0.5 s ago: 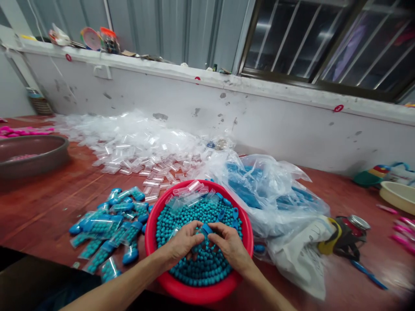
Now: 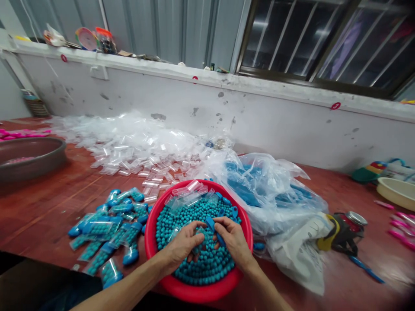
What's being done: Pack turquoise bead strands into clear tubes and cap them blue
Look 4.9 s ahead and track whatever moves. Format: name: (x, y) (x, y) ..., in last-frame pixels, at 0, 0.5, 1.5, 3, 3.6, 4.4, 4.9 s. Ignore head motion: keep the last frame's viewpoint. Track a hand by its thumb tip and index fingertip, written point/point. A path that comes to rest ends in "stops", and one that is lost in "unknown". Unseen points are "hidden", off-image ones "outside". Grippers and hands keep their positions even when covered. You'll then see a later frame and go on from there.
clear plastic tube: (200, 238) (199, 240) (199, 242) (199, 242) (154, 215) hidden hidden
blue tube cap: (210, 224) (205, 229) (204, 232) (202, 230) (164, 207) hidden hidden
clear plastic tube: hidden hidden hidden hidden (191, 232) (192, 244) (187, 245)
left hand: (208, 233)/(208, 228) (208, 236)/(207, 226) (209, 240)/(207, 228) (208, 232)/(208, 224) (166, 208)/(167, 200) (182, 248)/(192, 244) (181, 243)/(190, 237)
right hand: (211, 226)/(207, 226) (209, 230)/(206, 231) (208, 235)/(204, 236) (191, 266)/(200, 219) (202, 239)/(203, 215) (197, 262)/(200, 260) (197, 272)/(194, 261)

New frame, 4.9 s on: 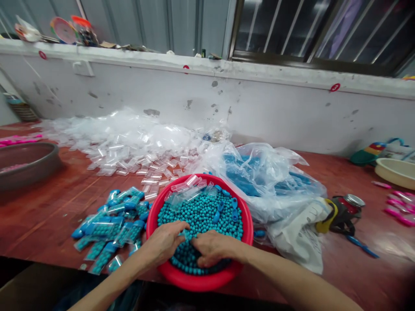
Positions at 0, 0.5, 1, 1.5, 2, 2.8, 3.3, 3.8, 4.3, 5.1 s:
clear plastic tube: (187, 239) (199, 230) (195, 230) (191, 231) (194, 230) (194, 231) (197, 226) (196, 233) (171, 227) (183, 234)
blue tube cap: hidden hidden (210, 209) (208, 215) (200, 220) (198, 221) (199, 217) (195, 222) (175, 213) (185, 220)
left hand: (182, 237)/(191, 231) (202, 225)/(197, 224) (199, 223)/(199, 222) (200, 223)/(198, 220) (200, 224)/(201, 220) (201, 220)/(199, 214) (198, 220)/(196, 209) unknown
right hand: (200, 263)/(196, 252) (210, 219)/(207, 223) (214, 214)/(209, 204) (207, 219)/(204, 210) (206, 224)/(198, 216) (208, 228)/(203, 222) (192, 255)/(197, 211) (181, 253)/(193, 216) (207, 224)/(207, 202) (180, 258)/(186, 212)

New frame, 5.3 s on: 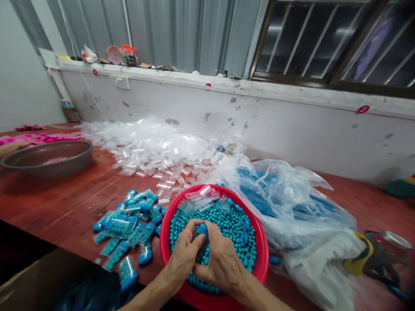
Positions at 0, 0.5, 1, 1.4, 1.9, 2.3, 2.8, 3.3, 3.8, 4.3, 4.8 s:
clear plastic tube: (200, 244) (204, 246) (204, 246) (144, 210) hidden hidden hidden hidden hidden hidden hidden
blue tube cap: (202, 230) (205, 232) (206, 233) (153, 203) hidden hidden hidden hidden hidden hidden hidden
clear plastic tube: hidden hidden hidden (192, 243) (193, 244) (200, 225) (204, 246) (208, 248) (206, 252) (207, 247) (210, 234)
left hand: (207, 234)/(207, 227) (210, 237)/(210, 229) (211, 234)/(210, 231) (158, 205)/(156, 195) (175, 213)/(178, 206) (192, 223)/(196, 218) (201, 244)/(208, 234) (216, 238)/(210, 241) (219, 243)/(211, 248) (216, 239)/(211, 238) (217, 227)/(215, 223)
right hand: (195, 259)/(201, 224) (199, 261)/(203, 228) (201, 268)/(207, 222) (220, 248)/(216, 235) (192, 256)/(191, 245) (209, 232)/(204, 226) (210, 249)/(204, 252) (212, 248)/(209, 239) (229, 242)/(232, 242) (222, 230)/(218, 227) (218, 224)/(215, 227)

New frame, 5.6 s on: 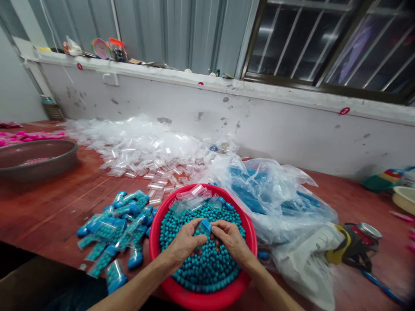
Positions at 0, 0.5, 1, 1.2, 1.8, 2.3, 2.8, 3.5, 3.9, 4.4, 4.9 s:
clear plastic tube: (200, 237) (201, 238) (198, 243) (199, 243) (202, 244) (205, 243) (202, 246) hidden hidden hidden hidden
clear plastic tube: hidden hidden hidden hidden hidden hidden hidden hidden (191, 206) (194, 225) (200, 225)
left hand: (208, 237)/(208, 222) (207, 238)/(208, 222) (207, 236)/(206, 230) (207, 231)/(206, 228) (210, 234)/(210, 229) (210, 231)/(211, 226) (205, 233)/(207, 234) (172, 208)/(172, 200) (188, 214)/(188, 203) (192, 231)/(197, 221) unknown
right hand: (211, 227)/(205, 230) (212, 233)/(204, 233) (212, 242)/(204, 237) (214, 233)/(209, 217) (194, 263)/(201, 222) (196, 260)/(203, 221) (192, 265)/(198, 228) (207, 249)/(204, 233) (228, 233)/(226, 216) (224, 215)/(221, 214) (220, 220)/(219, 223)

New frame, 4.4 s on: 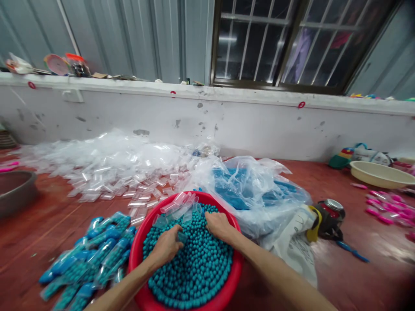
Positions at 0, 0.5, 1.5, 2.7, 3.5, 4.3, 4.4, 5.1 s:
clear plastic tube: (181, 237) (186, 235) (197, 233) (190, 251) (187, 252) hidden hidden hidden
blue tube cap: hidden (203, 223) (200, 221) (193, 240) (187, 242) hidden hidden hidden
clear plastic tube: hidden hidden hidden hidden hidden (183, 242) (183, 241) (192, 238)
right hand: (210, 219)/(208, 219) (206, 226)/(207, 229) (207, 222)/(200, 216) (200, 239)/(194, 222) (186, 281)/(188, 230) (192, 229)/(191, 227) (196, 215)/(193, 217) (207, 228)/(207, 226)

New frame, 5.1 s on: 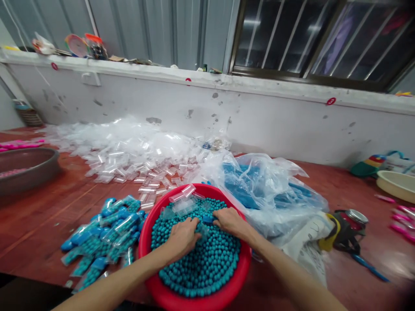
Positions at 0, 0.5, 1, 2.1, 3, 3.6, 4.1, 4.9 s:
clear plastic tube: (199, 230) (193, 236) (204, 231) (208, 231) (203, 233) (200, 238) (196, 242) (199, 244)
blue tube cap: (208, 219) hidden hidden (216, 223) (207, 220) (204, 226) (202, 232) (199, 229)
left hand: (197, 236)/(198, 227) (195, 234)/(197, 231) (218, 226)/(216, 226) (219, 228)/(213, 227) (208, 226)/(209, 222) (207, 231)/(206, 219) (203, 239)/(206, 228) (203, 236)/(203, 221)
right hand: (215, 222)/(214, 221) (217, 216)/(216, 220) (222, 222)/(217, 224) (223, 224)/(218, 224) (214, 220)/(206, 218) (211, 228)/(203, 231) (215, 224)/(210, 211) (194, 259)/(199, 221)

